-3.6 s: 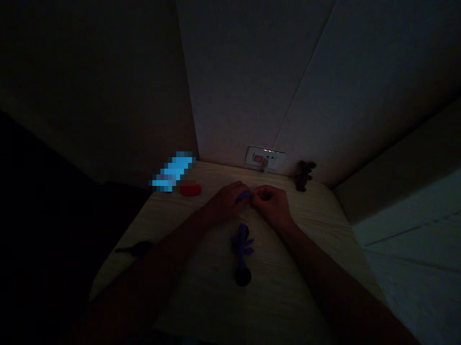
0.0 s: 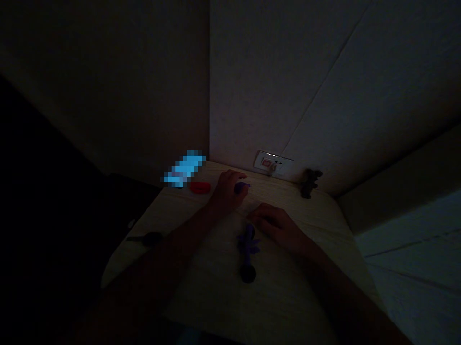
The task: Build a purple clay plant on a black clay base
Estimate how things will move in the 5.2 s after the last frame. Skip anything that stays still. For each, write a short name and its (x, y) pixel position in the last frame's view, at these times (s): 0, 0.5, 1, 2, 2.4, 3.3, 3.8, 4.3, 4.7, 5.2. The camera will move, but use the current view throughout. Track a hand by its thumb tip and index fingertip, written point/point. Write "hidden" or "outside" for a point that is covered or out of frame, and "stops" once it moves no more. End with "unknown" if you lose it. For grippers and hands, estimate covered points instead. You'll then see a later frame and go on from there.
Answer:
purple clay plant with black base: (248, 252) (250, 258) (255, 257) (262, 240) (262, 238) (260, 235) stops
left hand: (245, 186)/(246, 178) (245, 185)/(246, 179) (250, 188)/(251, 196) (273, 222)/(274, 214) (271, 222)/(273, 215) (270, 218)/(272, 214) (268, 217)/(271, 213) stops
right hand: (252, 218)/(247, 223) (253, 234)/(250, 232) (263, 236)/(261, 233) (272, 222)/(267, 214) (280, 199)/(276, 196) (276, 202)/(276, 203) (275, 203)/(279, 207) (275, 205)/(280, 208) (279, 201)/(275, 194) (274, 208)/(281, 204)

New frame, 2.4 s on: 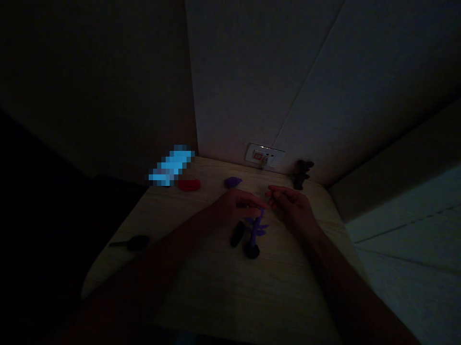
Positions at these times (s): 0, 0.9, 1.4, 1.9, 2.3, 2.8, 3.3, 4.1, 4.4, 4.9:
right hand: (272, 192)/(269, 189) (268, 196)/(268, 197) (267, 196)/(271, 200) (267, 199)/(273, 201) (271, 194)/(267, 187) (267, 201)/(273, 197) (270, 196)/(268, 192) (266, 203)/(268, 193) (271, 194)/(268, 199) (270, 198)/(275, 202)

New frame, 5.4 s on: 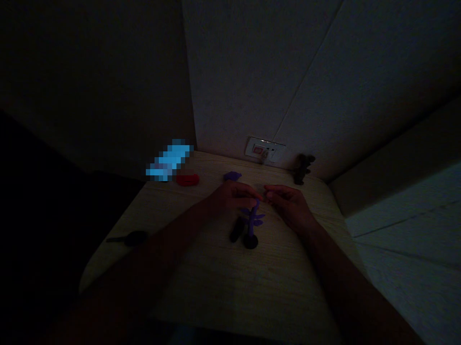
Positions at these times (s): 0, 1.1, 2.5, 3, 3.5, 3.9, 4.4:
right hand: (266, 194)/(266, 188) (269, 191)/(265, 185) (266, 193)/(264, 187) (271, 188)/(265, 186) (264, 197)/(271, 196) (269, 190)/(264, 186) (266, 195)/(269, 196)

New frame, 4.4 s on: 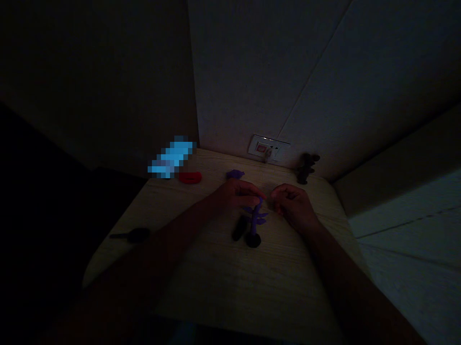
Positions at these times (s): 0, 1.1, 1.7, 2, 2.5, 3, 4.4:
right hand: (269, 194)/(272, 195) (271, 193)/(269, 187) (270, 199)/(271, 194) (270, 200)/(271, 195) (268, 200)/(266, 196) (269, 193)/(265, 193) (276, 183)/(272, 194)

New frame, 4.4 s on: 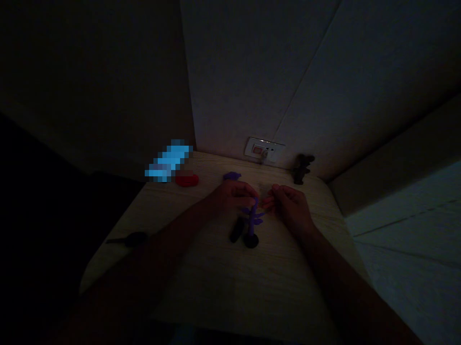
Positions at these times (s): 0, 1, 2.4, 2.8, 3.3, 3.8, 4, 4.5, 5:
right hand: (272, 184)/(268, 195) (261, 198)/(273, 196) (268, 191)/(266, 189) (261, 198)/(268, 196) (262, 196)/(267, 197) (269, 189)/(268, 196) (264, 196)/(270, 193) (266, 194)/(273, 196) (272, 187)/(266, 188)

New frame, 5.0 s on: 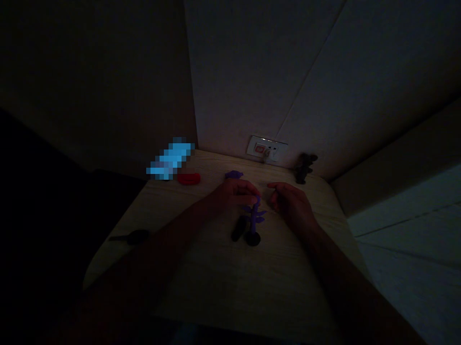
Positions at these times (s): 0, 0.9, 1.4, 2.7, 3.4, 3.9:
right hand: (274, 186)/(268, 186) (266, 192)/(265, 190) (264, 198)/(267, 195) (259, 205)/(263, 200) stops

